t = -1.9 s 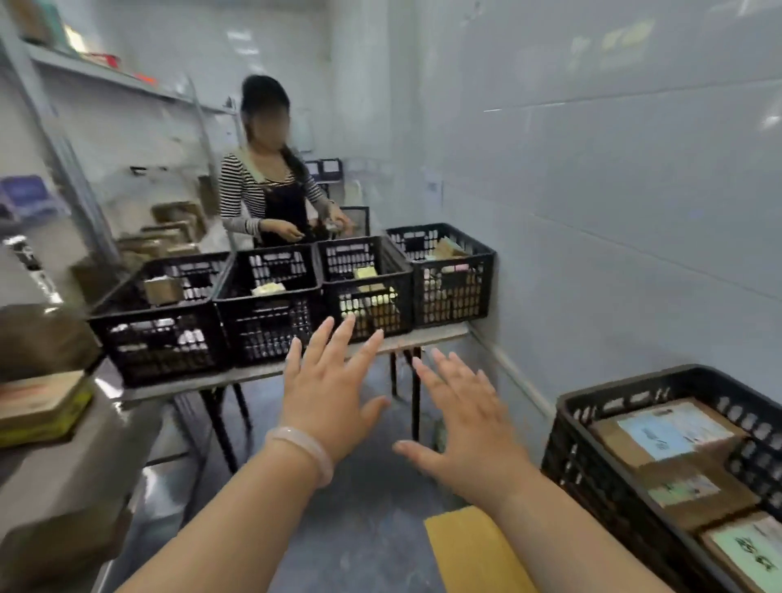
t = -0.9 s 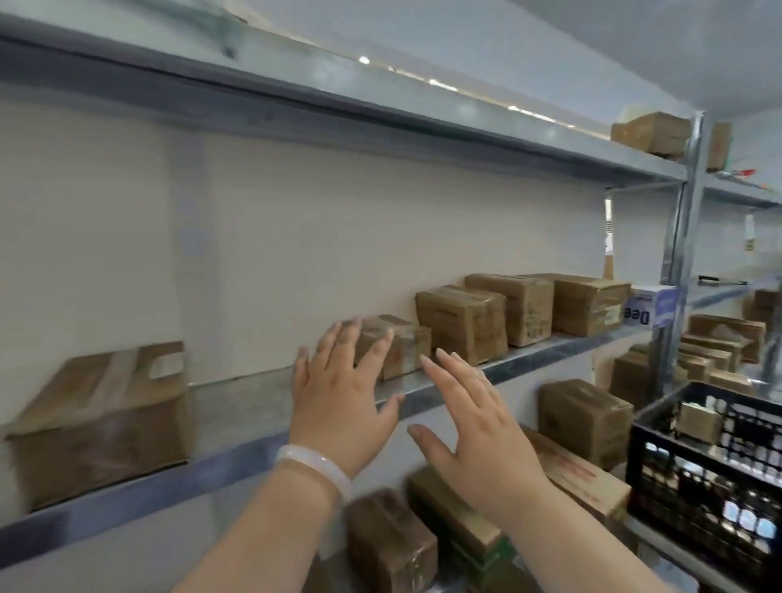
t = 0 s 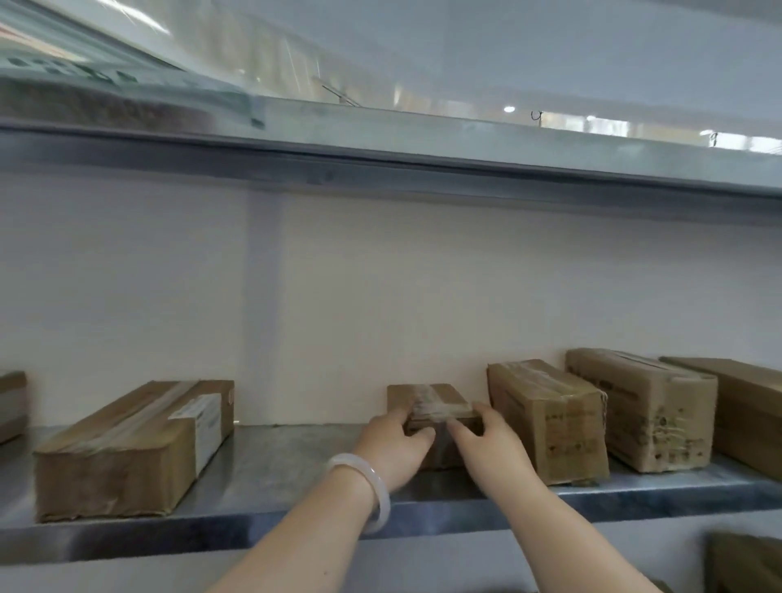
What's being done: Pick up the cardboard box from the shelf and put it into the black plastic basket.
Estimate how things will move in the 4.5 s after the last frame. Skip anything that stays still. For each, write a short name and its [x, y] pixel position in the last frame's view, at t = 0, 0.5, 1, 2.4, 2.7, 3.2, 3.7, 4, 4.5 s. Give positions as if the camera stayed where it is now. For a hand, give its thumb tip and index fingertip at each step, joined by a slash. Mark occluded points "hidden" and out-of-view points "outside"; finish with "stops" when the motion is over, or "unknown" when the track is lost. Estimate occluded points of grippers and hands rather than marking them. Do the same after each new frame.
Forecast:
small flat taped cardboard box: [433, 422] [413, 386] [382, 375] [359, 433] stops
cardboard box with blue note: [549, 419] [549, 419] [549, 419] [548, 421] [551, 422] [532, 371] [552, 366] [545, 354] [602, 369]
left hand: [431, 425]/[424, 407] [435, 385]/[387, 386] [348, 367]/[376, 379] [537, 391]/[521, 364] [550, 393]/[534, 378] [554, 385]/[500, 359] [530, 387]/[529, 359] [587, 397]/[532, 363] [604, 414]/[581, 373]
right hand: [450, 414]/[470, 396] [447, 389]/[432, 385] [406, 386]/[419, 363] [578, 352]/[598, 327] [579, 382]/[580, 382] [573, 390]/[546, 364] [598, 394]/[594, 369] [597, 403]/[590, 368] [648, 427]/[676, 377]

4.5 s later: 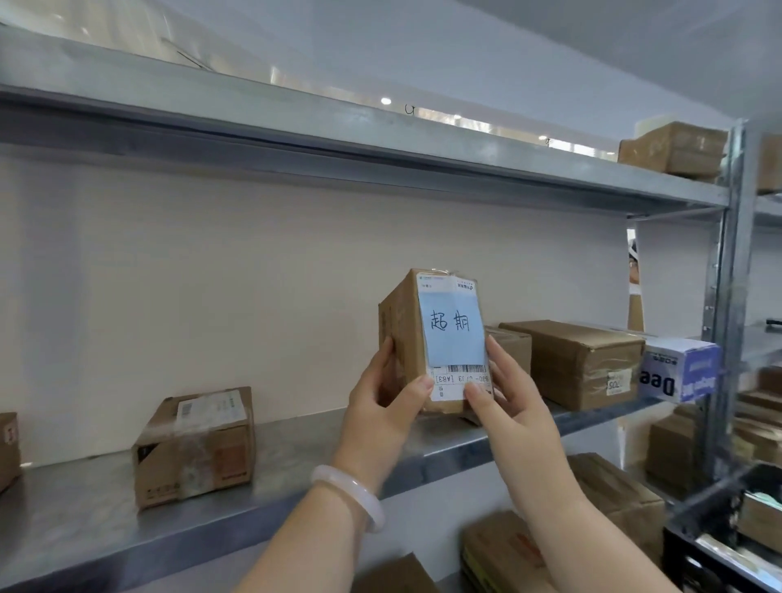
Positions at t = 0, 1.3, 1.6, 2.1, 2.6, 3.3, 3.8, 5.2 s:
printed cardboard box with white numbered label: [511, 352] hidden hidden hidden hidden hidden hidden [496, 368]

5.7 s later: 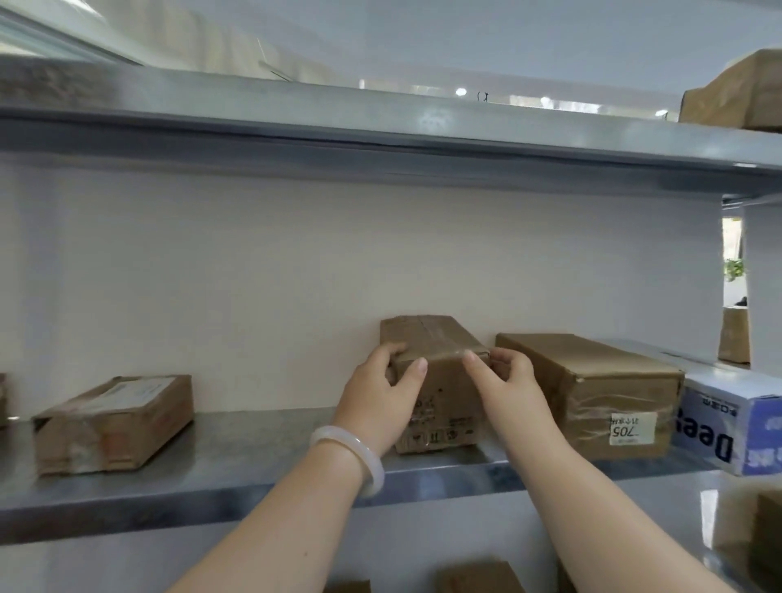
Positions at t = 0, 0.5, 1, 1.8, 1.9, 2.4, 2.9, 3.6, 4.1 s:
printed cardboard box with white numbered label: [434, 381] [374, 335] [329, 341] [331, 328] [339, 336] [318, 386] [321, 394] stops
left hand: [422, 360]/[413, 344] [371, 351]/[337, 331] [320, 355]/[292, 336] [319, 346]/[306, 325] [312, 344]/[294, 331] [297, 344]/[296, 332] [297, 343]/[282, 316] [581, 386]/[554, 335] [580, 361]/[559, 349]
right hand: [465, 348]/[487, 341] [377, 391]/[375, 343] [359, 373]/[361, 328] [354, 367]/[353, 318] [365, 366]/[367, 318] [331, 356]/[354, 336] [350, 356]/[382, 320] [631, 339]/[653, 303] [648, 352]/[638, 351]

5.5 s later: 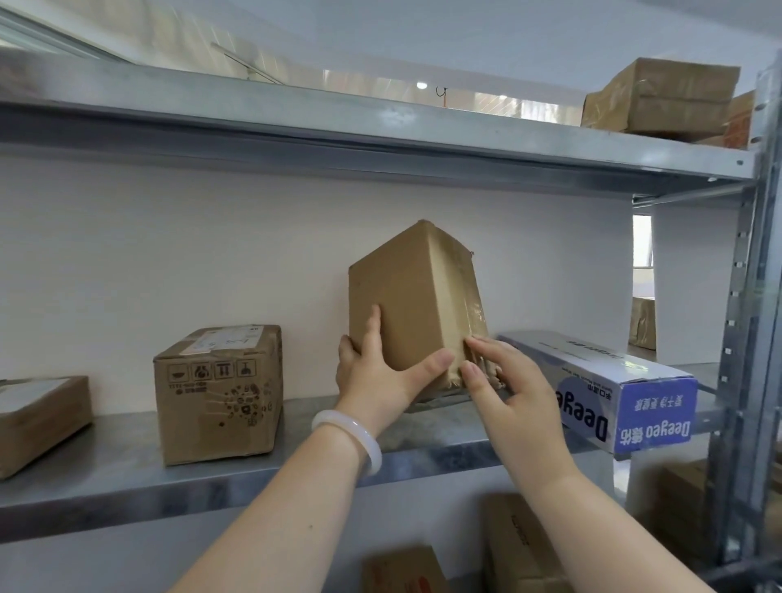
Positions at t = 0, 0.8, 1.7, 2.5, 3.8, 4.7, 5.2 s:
long cardboard box with green note: [415, 312] [439, 317] [475, 337] hidden hidden hidden hidden
left hand: [450, 348]/[374, 302] [411, 358]/[392, 317] [465, 392]/[428, 328] unknown
right hand: [464, 368]/[464, 339] [469, 366]/[489, 316] [527, 379]/[549, 332] unknown

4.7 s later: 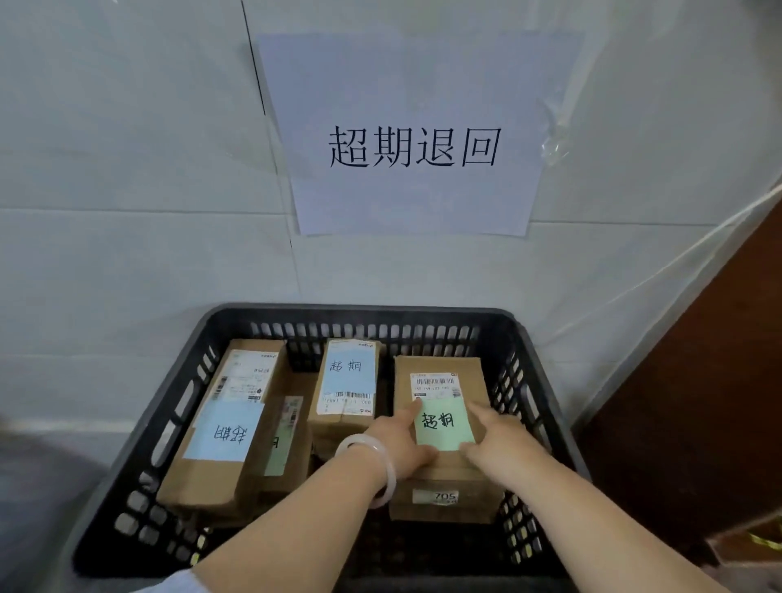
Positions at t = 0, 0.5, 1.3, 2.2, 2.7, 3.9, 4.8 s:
long cardboard box with green note: [442, 430] [433, 430] [446, 494] hidden hidden hidden hidden
left hand: [433, 446]/[414, 393] [425, 471]/[411, 415] [336, 420]/[311, 353] unknown
right hand: [459, 441]/[468, 390] [443, 455]/[448, 401] [360, 439]/[361, 348] unknown

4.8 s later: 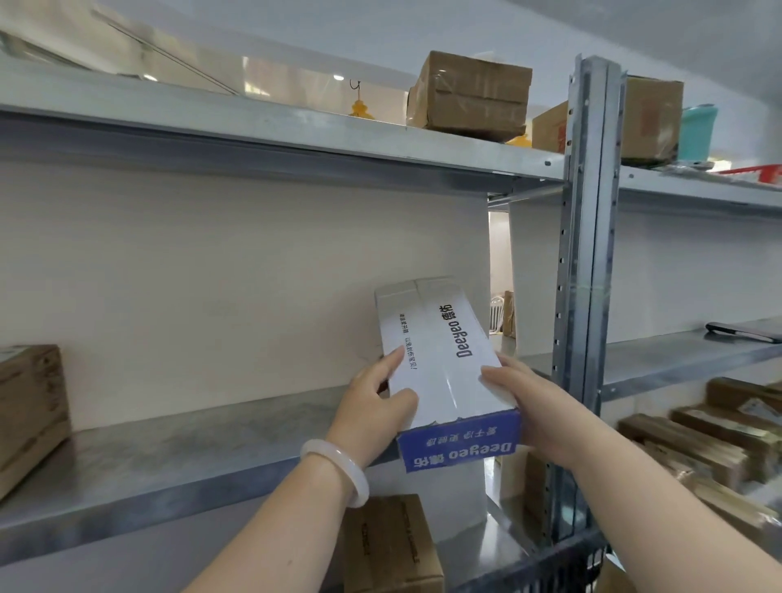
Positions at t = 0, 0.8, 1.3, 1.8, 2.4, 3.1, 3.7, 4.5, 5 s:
blue and white Deeyeo box: [444, 370] [444, 352] [421, 358] [413, 390] [398, 397] [406, 414] hidden hidden hidden
left hand: [414, 388]/[407, 346] [432, 370]/[417, 343] [437, 385]/[377, 338] [393, 372]/[377, 362] [391, 396]/[369, 359] outside/[248, 553] outside unknown
right hand: [475, 373]/[476, 357] [466, 379]/[475, 344] [429, 393]/[428, 347] [460, 403]/[471, 377] [436, 367]/[442, 363] outside/[288, 555] outside unknown

